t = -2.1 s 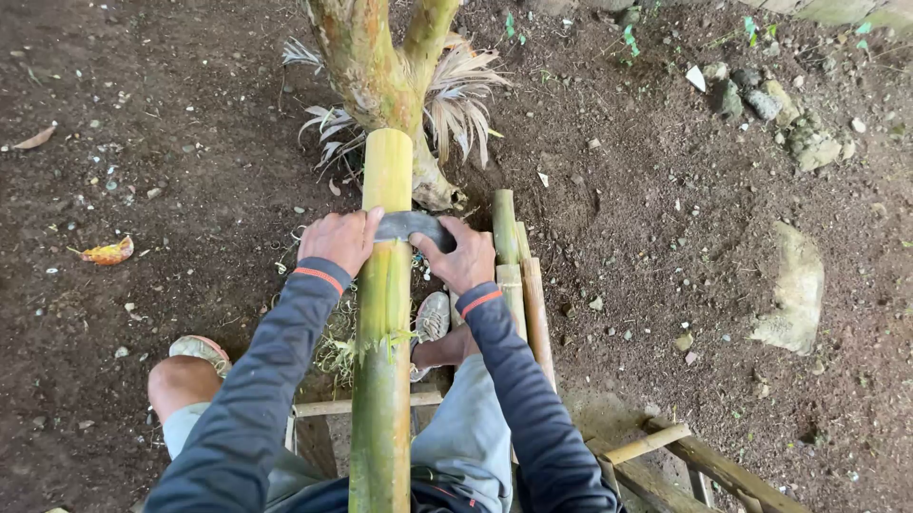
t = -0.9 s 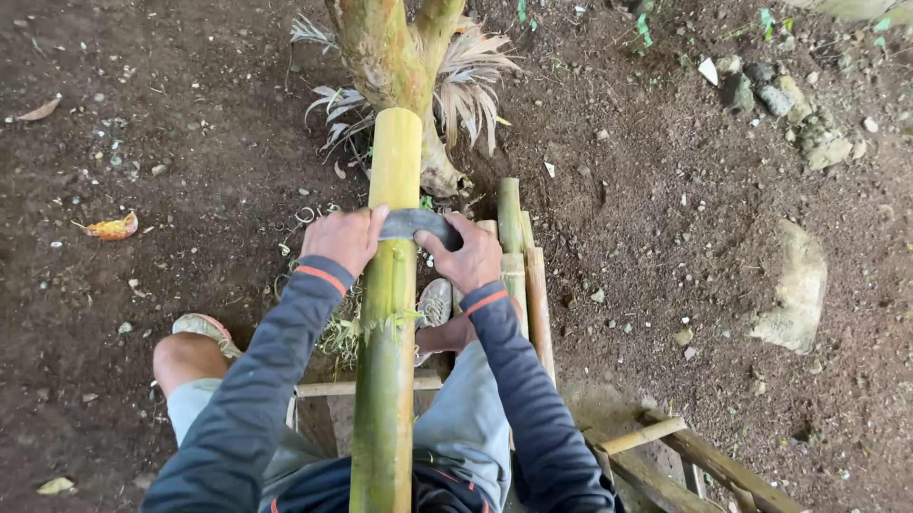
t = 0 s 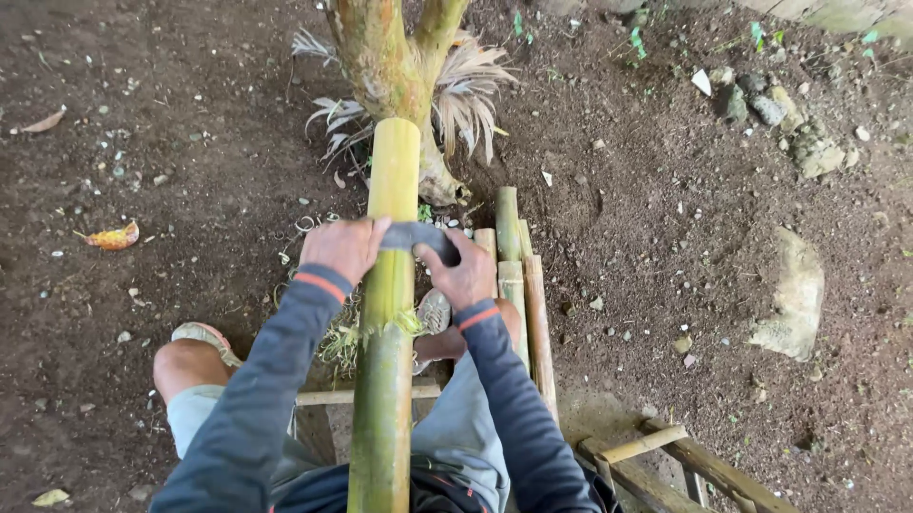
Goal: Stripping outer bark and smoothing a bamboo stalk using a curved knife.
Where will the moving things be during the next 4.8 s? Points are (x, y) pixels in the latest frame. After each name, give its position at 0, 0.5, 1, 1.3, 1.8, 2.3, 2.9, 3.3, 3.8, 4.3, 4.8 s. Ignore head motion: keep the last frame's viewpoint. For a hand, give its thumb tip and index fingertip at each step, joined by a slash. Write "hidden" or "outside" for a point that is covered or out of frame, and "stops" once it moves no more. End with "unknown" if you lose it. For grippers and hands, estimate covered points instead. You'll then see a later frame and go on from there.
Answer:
curved knife: (424, 237) (427, 242) (428, 231) (425, 290) (472, 277) (466, 297) (425, 232) (425, 227) (424, 235) (420, 275) (446, 311)
left hand: (385, 220)/(365, 238) (391, 227)/(368, 245) (387, 219)/(368, 236) (382, 280)/(361, 301) (401, 336)/(387, 286) (331, 352)/(340, 335) (384, 233)/(380, 220) (392, 230)/(383, 219) (390, 239)/(381, 226) (384, 277)/(373, 263) (397, 346)/(368, 290)
right hand: (417, 248)/(445, 231) (420, 252)/(448, 235) (418, 247)/(443, 232) (418, 304)/(443, 287) (478, 300)/(478, 306) (474, 319)/(467, 323) (416, 243)/(446, 241) (418, 238)/(444, 225) (413, 247)/(440, 239) (408, 288)/(435, 279) (450, 322)/(469, 322)

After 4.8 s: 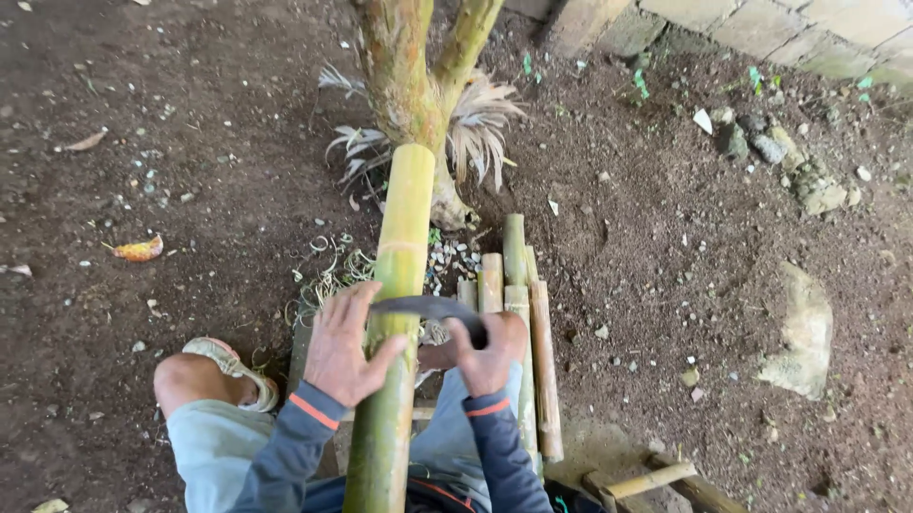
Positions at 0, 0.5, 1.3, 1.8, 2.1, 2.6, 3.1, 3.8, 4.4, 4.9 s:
curved knife: (448, 311) (491, 328) (494, 301) (503, 296) (500, 294) (499, 301) (503, 291) stops
left hand: (399, 336)/(373, 282) (452, 317)/(452, 308) (389, 348)/(367, 322) (390, 291)/(370, 282) (406, 254)/(369, 228) (431, 175)/(388, 170) (406, 287)/(411, 294) (417, 391)/(411, 379) (417, 414)/(407, 398) (409, 400)/(410, 396)
right hand: (451, 321)/(470, 322) (497, 341)/(504, 347) (497, 330)/(496, 341) (502, 325)/(501, 329) (500, 322)/(498, 330) (498, 330)/(496, 338) (500, 323)/(497, 329) stops

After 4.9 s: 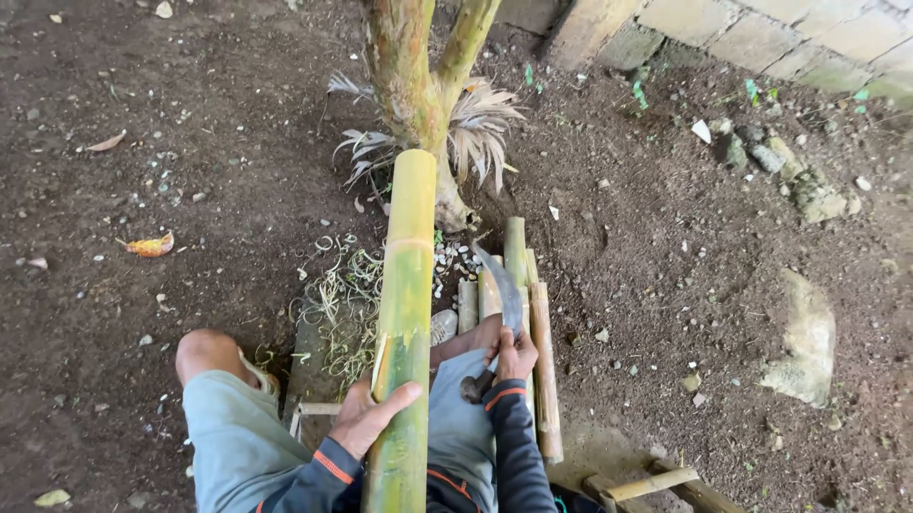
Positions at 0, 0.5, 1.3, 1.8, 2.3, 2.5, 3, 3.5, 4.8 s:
thick bamboo stalk: (404, 333) (409, 319) (525, 359) (466, 278) (426, 327) (422, 332) (412, 341) (388, 330) (405, 319)
curved knife: (509, 298) (515, 297) (522, 286) (528, 297) stops
left hand: (414, 390)/(415, 389) (357, 307)/(388, 256) (477, 323)/(509, 284) (462, 327)/(439, 291) (432, 339)/(426, 337) (429, 345)/(425, 347) (418, 345)/(406, 356) (392, 349)/(394, 353) (413, 318)/(406, 326)

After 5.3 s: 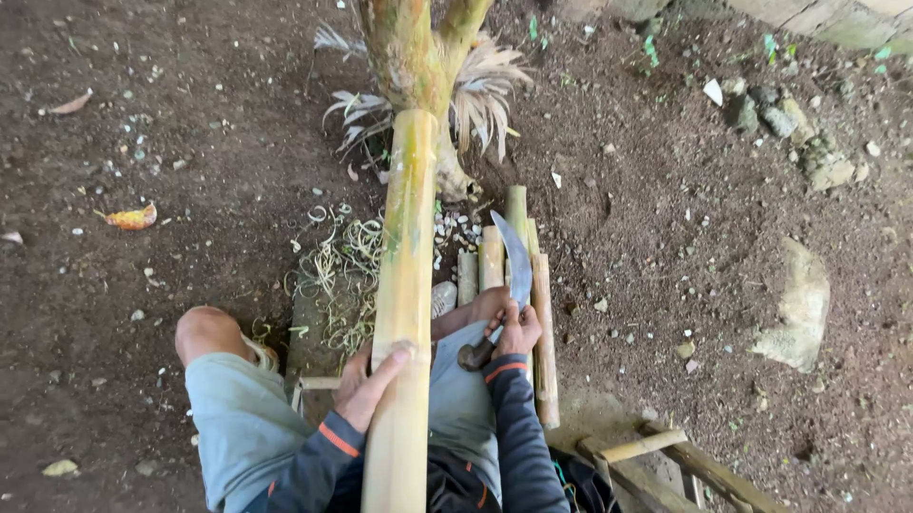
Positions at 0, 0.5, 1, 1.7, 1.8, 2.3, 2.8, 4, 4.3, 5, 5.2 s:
curved knife: (519, 271) (521, 273) (525, 270) (529, 280) (532, 279) (529, 279) (538, 276) (437, 264) (433, 260) (434, 281) (431, 308)
left hand: (400, 356)/(406, 349) (411, 363)/(411, 336) (416, 338)/(413, 320) (410, 322)/(399, 300) (392, 298)/(381, 284) (330, 257)/(335, 252) (268, 380)/(249, 352) (408, 265)/(401, 241) (421, 221)/(415, 208) (406, 246)/(411, 208) (400, 273)/(402, 247)
right hand: (512, 298)/(509, 307) (514, 298)/(512, 304) (516, 298)/(514, 306) (521, 308)/(518, 311) (524, 307)/(520, 311) (520, 308)/(518, 313) (530, 307)/(527, 313) (466, 262)/(459, 258) (449, 256)/(454, 255) (452, 271)/(462, 273) (451, 296)/(458, 294)

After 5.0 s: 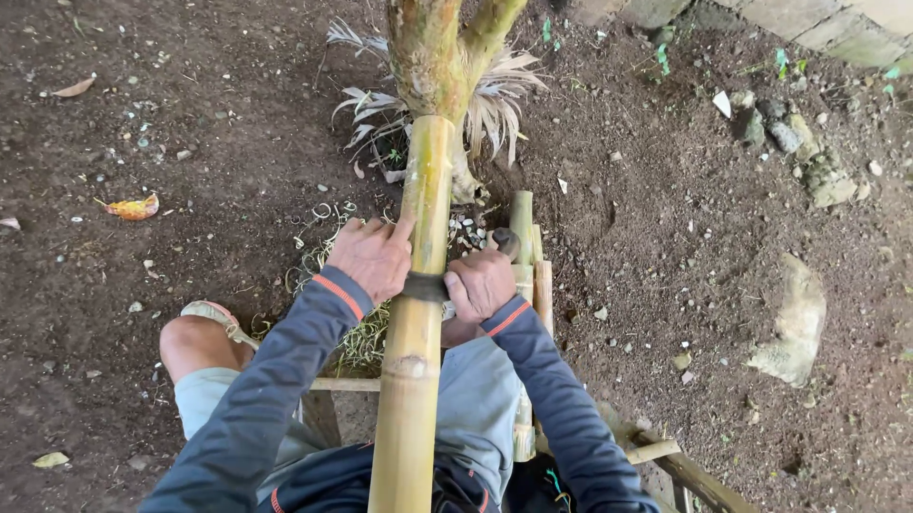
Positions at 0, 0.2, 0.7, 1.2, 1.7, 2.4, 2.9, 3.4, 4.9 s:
curved knife: (429, 288) (425, 315) (441, 287) (464, 272) (430, 304) (429, 281) (435, 206) (433, 177) (411, 307)
left hand: (402, 251)/(408, 212) (395, 279)/(398, 252) (363, 281)/(366, 257) (367, 287)/(362, 296) (413, 260)/(407, 255) (386, 243)/(395, 225) (394, 171)/(398, 154) (376, 127)/(345, 123) (330, 262)/(345, 293)
right hand: (448, 278)/(458, 279) (447, 305)/(453, 302) (475, 287)/(476, 286) (500, 286)/(477, 295) (451, 295)/(458, 292) (456, 269)/(462, 265) (461, 192)/(469, 198) (458, 169)/(458, 166) (489, 257)/(475, 265)

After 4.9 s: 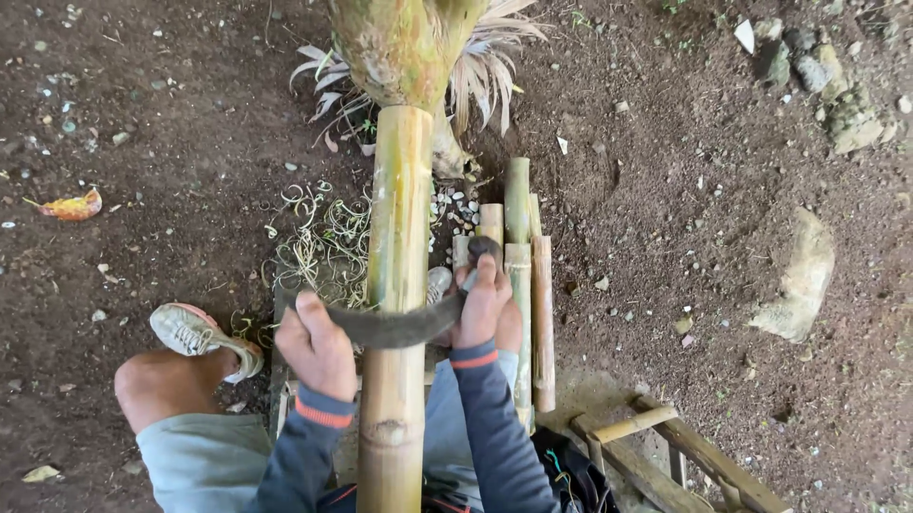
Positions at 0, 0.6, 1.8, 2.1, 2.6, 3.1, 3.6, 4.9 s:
curved knife: (402, 329) (409, 155) (407, 318) (407, 279) (417, 153) (397, 322) (404, 268) (402, 296)
left hand: (302, 296)/(325, 325) (319, 101)/(326, 121) (319, 279)/(335, 303) (323, 242)/(340, 272) (330, 94)/(339, 119) (302, 301)/(334, 328) (310, 244)/(335, 264) (306, 270)/(329, 293)
right hand: (489, 257)/(472, 265) (489, 120)/(479, 130) (485, 252)/(460, 260) (476, 219)/(461, 222) (481, 119)/(470, 118) (480, 238)/(468, 239) (490, 195)/(480, 203) (489, 220)/(474, 226)

